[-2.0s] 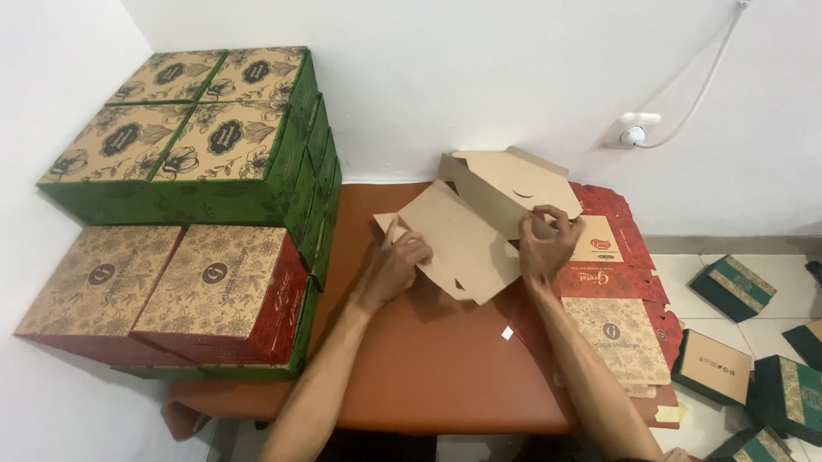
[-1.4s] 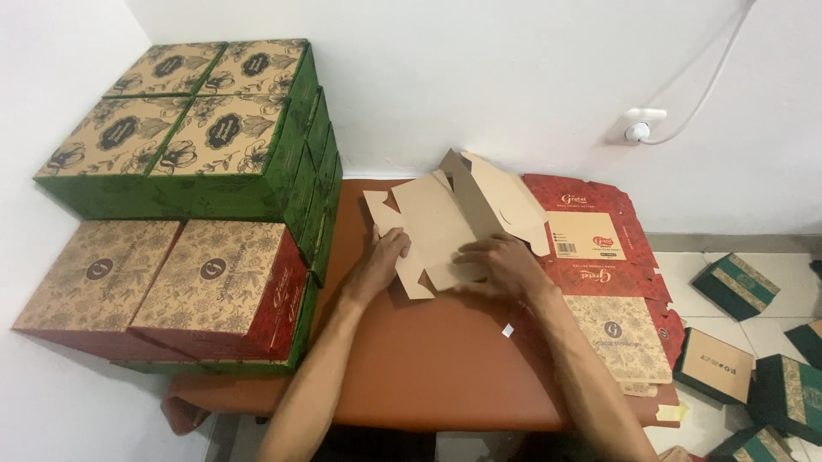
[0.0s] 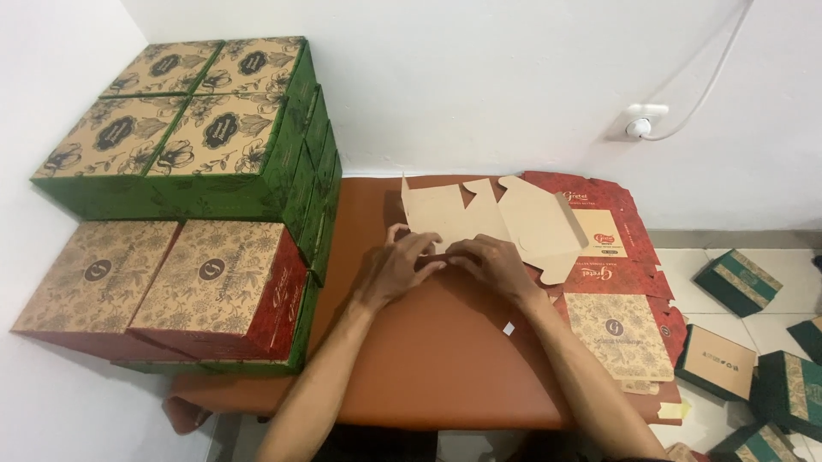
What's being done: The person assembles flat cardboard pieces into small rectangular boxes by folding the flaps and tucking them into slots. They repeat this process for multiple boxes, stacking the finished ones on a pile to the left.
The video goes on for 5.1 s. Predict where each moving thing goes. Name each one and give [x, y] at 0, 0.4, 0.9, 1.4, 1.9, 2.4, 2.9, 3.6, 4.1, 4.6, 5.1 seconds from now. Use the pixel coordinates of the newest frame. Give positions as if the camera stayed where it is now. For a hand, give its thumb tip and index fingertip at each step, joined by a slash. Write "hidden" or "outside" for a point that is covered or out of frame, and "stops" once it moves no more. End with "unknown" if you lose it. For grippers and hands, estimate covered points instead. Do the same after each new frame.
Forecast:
red and tan floral cardboard box: [473, 226] [458, 219] [457, 218] [455, 216] [456, 217] [432, 214] [443, 225] [435, 221] [437, 230] [434, 223] [432, 217]
left hand: [438, 265]/[437, 242] [416, 244]/[416, 225] [423, 253]/[425, 234] [434, 258]/[434, 240] [440, 259]/[444, 250] [443, 262]/[447, 249] [439, 268]/[433, 245] [428, 254]/[441, 253] [433, 292]/[441, 264] [429, 254]/[434, 247] [430, 245]/[433, 233]
right hand: [453, 260]/[451, 252] [462, 279]/[464, 228] [468, 248]/[472, 241] [457, 251]/[457, 245] [454, 255]/[458, 249] [450, 255]/[449, 241] [477, 250]/[482, 244] [448, 279]/[449, 254] [492, 244]/[491, 254] [491, 251]/[482, 260] [460, 250]/[474, 250]

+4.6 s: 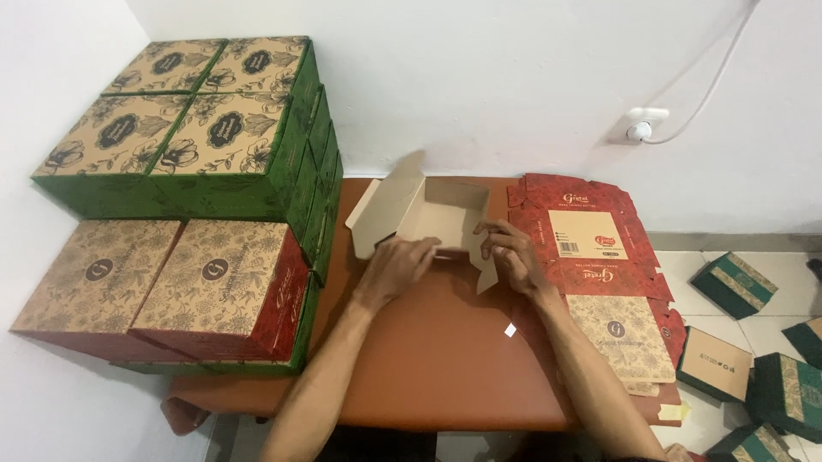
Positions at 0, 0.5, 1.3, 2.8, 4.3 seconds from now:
red and tan floral cardboard box: [437, 223] [434, 218] [442, 216] [429, 219] [441, 239]
left hand: [431, 254]/[437, 247] [433, 245]/[435, 233] [422, 247]/[440, 233] [435, 252]/[433, 247] [391, 228]/[364, 237]
right hand: [493, 252]/[484, 261] [462, 251]/[477, 251] [468, 248]/[473, 231] [457, 255]/[458, 247] [491, 226]/[483, 205]

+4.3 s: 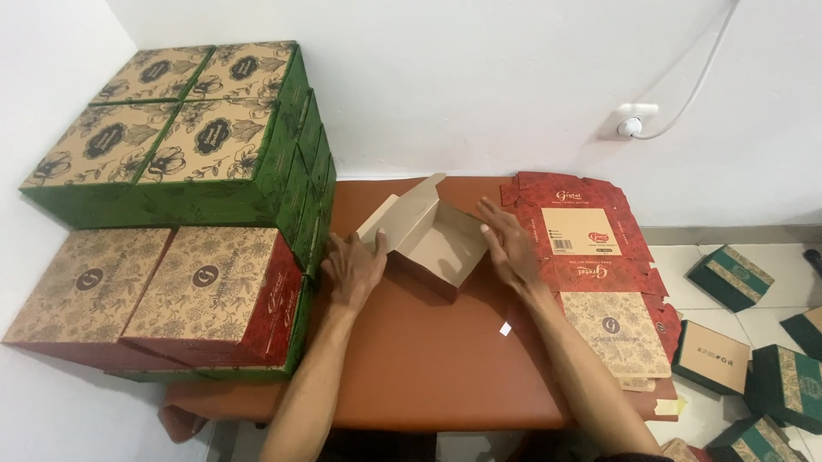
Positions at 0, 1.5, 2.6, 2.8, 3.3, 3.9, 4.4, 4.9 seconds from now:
red and tan floral cardboard box: [434, 241] [452, 241] [451, 241] [449, 241] [446, 238] [445, 237] [442, 231] [435, 232]
left hand: [384, 231]/[358, 241] [401, 235]/[404, 211] [409, 252]/[415, 212] [406, 257]/[414, 215] [428, 263]/[439, 242] [433, 277]/[439, 245] [438, 280]/[412, 213] [447, 279]/[403, 225]
right hand: [483, 226]/[475, 206] [495, 222]/[502, 192] [496, 244]/[487, 218] [476, 264]/[467, 220] [457, 260]/[453, 243] [451, 267]/[450, 250] [458, 249]/[456, 238] [488, 224]/[479, 204]

